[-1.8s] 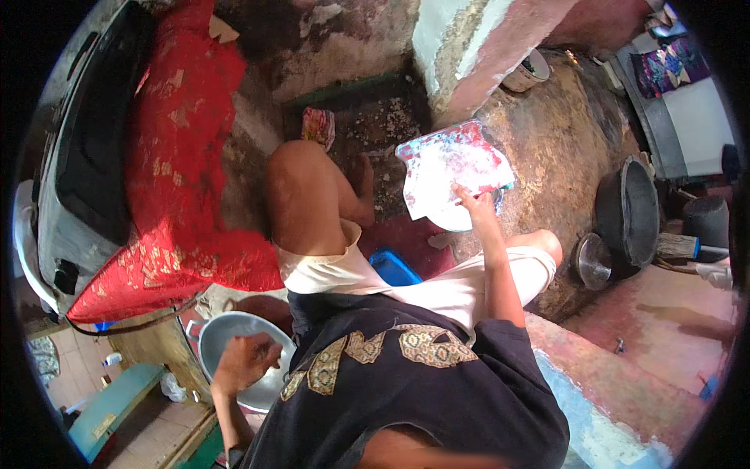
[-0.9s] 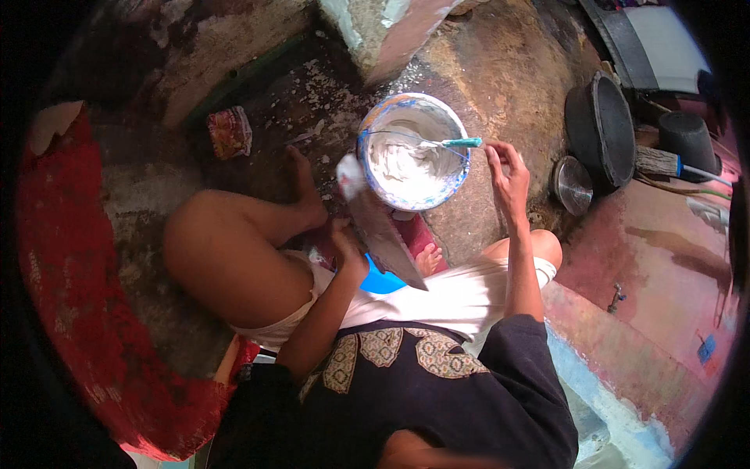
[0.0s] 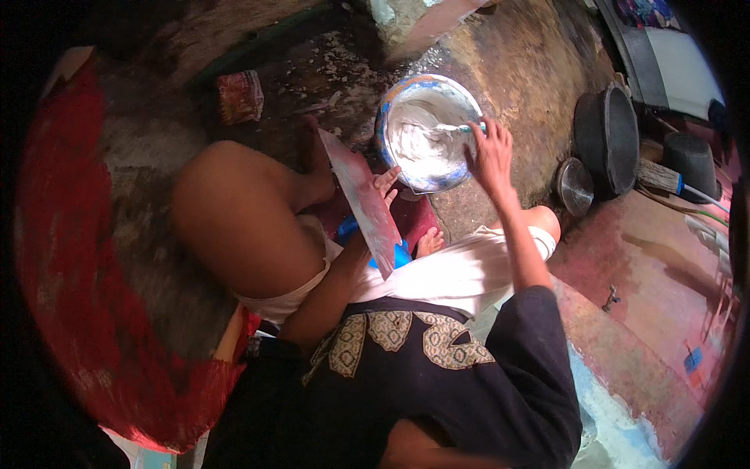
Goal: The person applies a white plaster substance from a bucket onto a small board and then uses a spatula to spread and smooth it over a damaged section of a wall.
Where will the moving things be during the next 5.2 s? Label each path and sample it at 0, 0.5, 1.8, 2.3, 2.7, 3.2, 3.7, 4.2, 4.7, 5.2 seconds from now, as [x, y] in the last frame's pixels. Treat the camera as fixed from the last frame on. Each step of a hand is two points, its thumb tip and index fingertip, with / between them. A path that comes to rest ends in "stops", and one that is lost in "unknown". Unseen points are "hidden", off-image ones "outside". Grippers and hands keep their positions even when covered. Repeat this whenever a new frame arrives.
paint-stained red and white board: [361, 199] [379, 193] [417, 153] [446, 152] [444, 148] [433, 149] [418, 134] [422, 147] [433, 167] [437, 168]
putty knife with green handle: [459, 128] [457, 126] [467, 154] [488, 128] [485, 134] [472, 151] [464, 163] [498, 146] [484, 136] [479, 145]
left hand: [372, 181]/[382, 183] [385, 177]/[393, 180] [376, 136]/[377, 131] [430, 143]/[435, 138] [427, 144]/[433, 136] [416, 145]/[422, 136] [403, 131]/[401, 118] [403, 141]/[412, 135] [418, 152]/[422, 148] [421, 153]/[429, 139]
right hand: [470, 145]/[472, 123] [471, 127]/[467, 123] [492, 167]/[479, 156] [502, 156]/[487, 163] [491, 170]/[480, 160] [483, 186]/[467, 197] [473, 199]/[461, 216] [513, 169]/[493, 182] [502, 146]/[482, 166] [494, 159]/[479, 182]

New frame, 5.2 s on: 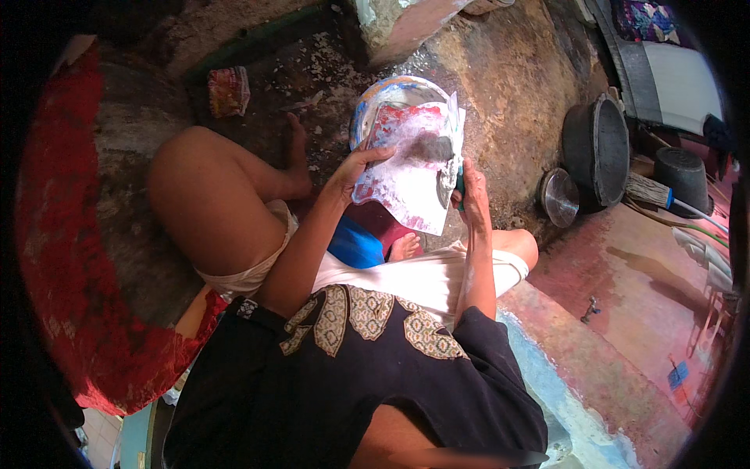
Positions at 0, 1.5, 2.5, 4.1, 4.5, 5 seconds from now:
paint-stained red and white board: [409, 166] [413, 162] [424, 157] [418, 150] [419, 154] [420, 160]
putty knife with green handle: [456, 147] [479, 132] [477, 143] [474, 117] [496, 151] [470, 136]
left hand: [392, 150]/[403, 138] [395, 143]/[406, 143] [406, 142]/[420, 138] [394, 136]/[406, 131] [398, 142]/[409, 136] [398, 144]/[410, 140]
right hand: [468, 160]/[453, 183] [485, 141]/[462, 148] [456, 181]/[453, 165] [478, 140]/[454, 159] [485, 177]/[486, 166] [459, 173]/[469, 155]

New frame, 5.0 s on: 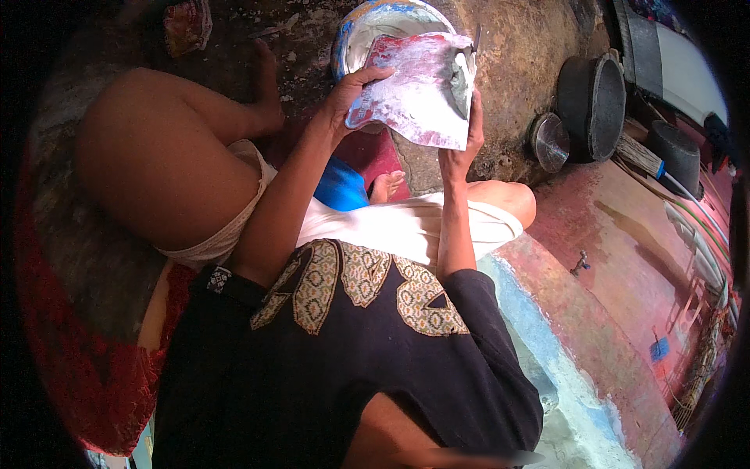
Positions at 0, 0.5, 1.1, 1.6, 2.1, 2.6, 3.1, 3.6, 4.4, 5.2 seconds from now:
paint-stained red and white board: [415, 89] [403, 93] [393, 105] [395, 92] [392, 57] [282, 6] [292, 8] [300, 6] [314, 5] [309, 5]
putty knife with green handle: [473, 68] [523, 116] [473, 107] [468, 128] [486, 100] outside outside outside hidden hidden
left hand: [389, 70]/[402, 66] [387, 70]/[396, 68] [380, 76]/[391, 76] [375, 70]/[380, 73] [368, 48]/[378, 42] [271, 22]/[265, 33] [283, 25]/[258, 38] unknown
right hand: [458, 108]/[471, 88] [517, 141]/[517, 131] [496, 121]/[494, 123] [491, 145]/[490, 146] [498, 132]/[499, 118] outside outside outside unknown

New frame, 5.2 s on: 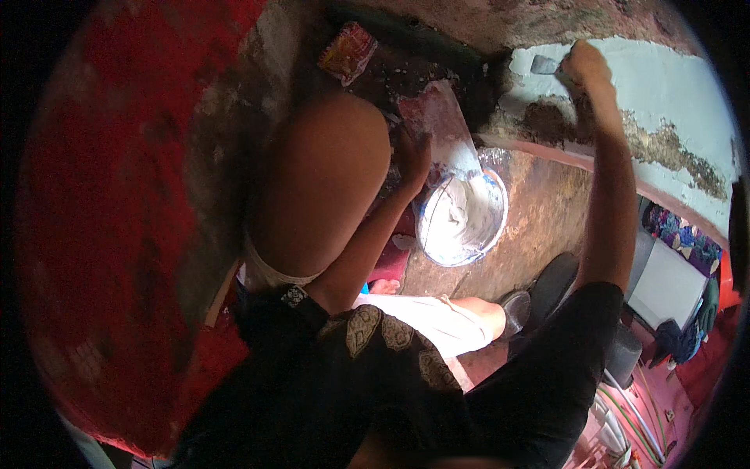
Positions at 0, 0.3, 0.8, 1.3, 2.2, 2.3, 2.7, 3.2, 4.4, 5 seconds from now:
paint-stained red and white board: [438, 129] [422, 120] [441, 131] [419, 158] [424, 152] [424, 151] [423, 156] [433, 158] [463, 195] [479, 230]
putty knife with green handle: [551, 67] [545, 102] [474, 236] [459, 219] [455, 218] [444, 215] [455, 207] [462, 209] [521, 263] [501, 258]
left hand: [430, 137]/[404, 122] [409, 121]/[386, 110] [404, 128]/[418, 129] [413, 161]/[426, 161] [413, 157]/[425, 162] [412, 157]/[430, 154] [423, 161]/[434, 156] [416, 170]/[434, 167] [462, 175]/[463, 161] [479, 199]/[483, 203]
right hand: [569, 58]/[576, 56] [571, 121]/[579, 124] [485, 250]/[491, 241] [458, 227]/[470, 223] [457, 225]/[467, 220] [446, 221]/[456, 216] [453, 212]/[463, 211] [459, 211]/[469, 210] [519, 280]/[526, 273] [500, 272]/[512, 264]

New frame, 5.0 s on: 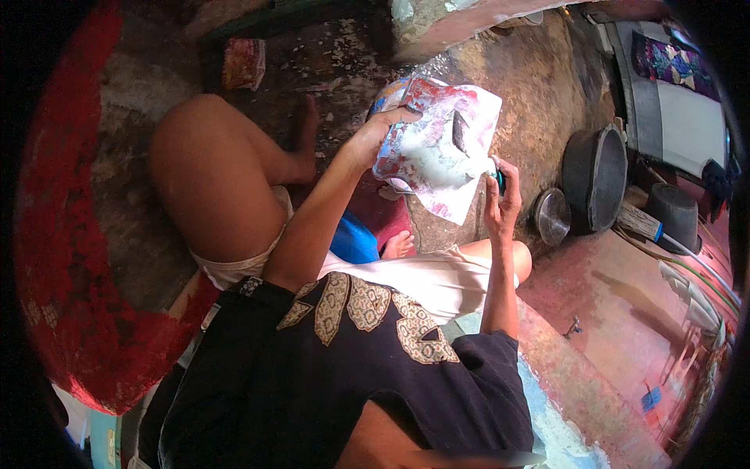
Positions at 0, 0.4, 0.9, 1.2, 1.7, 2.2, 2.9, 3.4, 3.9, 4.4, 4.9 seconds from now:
paint-stained red and white board: [437, 145] [437, 148] [426, 136] [406, 116] [421, 131] [417, 131] [414, 133] [415, 125] [415, 133] [402, 124] [387, 110]
putty knife with green handle: [480, 162] [484, 162] [487, 181] [512, 191] [471, 168] [451, 150] [448, 161] [473, 183] [468, 158] [455, 170] [465, 147]
left hand: [416, 115]/[428, 116] [412, 116]/[426, 107] [399, 106]/[418, 111] [385, 99]/[405, 102] [399, 115]/[413, 119] [395, 98]/[414, 106] [393, 103]/[410, 114] [388, 99]/[411, 110] [396, 103]/[410, 114] [381, 95]/[398, 104] [359, 83]/[339, 88]
right hand: [488, 178]/[496, 163] [491, 184]/[498, 168] [495, 205]/[501, 191] [523, 211]/[513, 208] [486, 179]/[477, 183] [472, 184]/[471, 169] [473, 188]/[472, 174] [496, 193]/[488, 202] [480, 181]/[485, 171] [483, 193]/[483, 182] [493, 164]/[492, 163]

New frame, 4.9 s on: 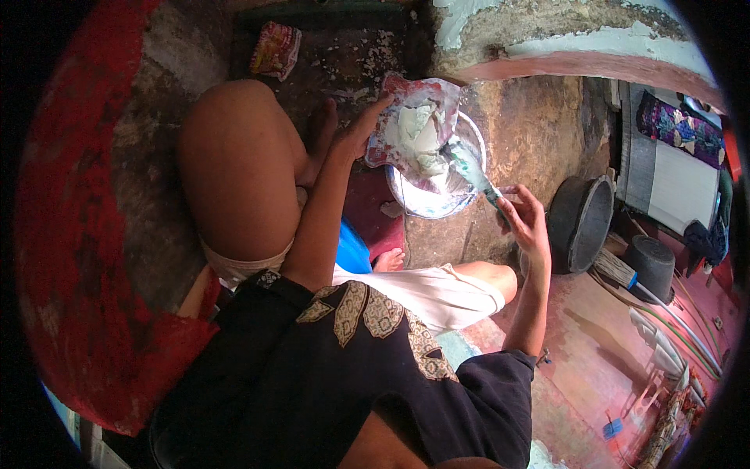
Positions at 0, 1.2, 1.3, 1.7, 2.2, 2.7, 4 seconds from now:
paint-stained red and white board: [414, 129] [395, 78] [392, 76] [387, 54] [376, 42] [362, 52] [370, 66]
putty knife with green handle: [480, 179] [434, 123] [427, 118] [423, 97] [411, 77] [419, 41] [450, 9]
left hand: [398, 98]/[370, 96] [365, 69]/[373, 73] [361, 68]/[364, 73] [347, 49]/[368, 47] [337, 37]/[357, 37] [329, 49]/[345, 50] [336, 63]/[350, 62]
right hand: [504, 200]/[501, 198] [436, 148]/[450, 141] [431, 141]/[440, 138] [421, 120]/[434, 120] [413, 99]/[426, 104] [419, 70]/[425, 73] [462, 4]/outside

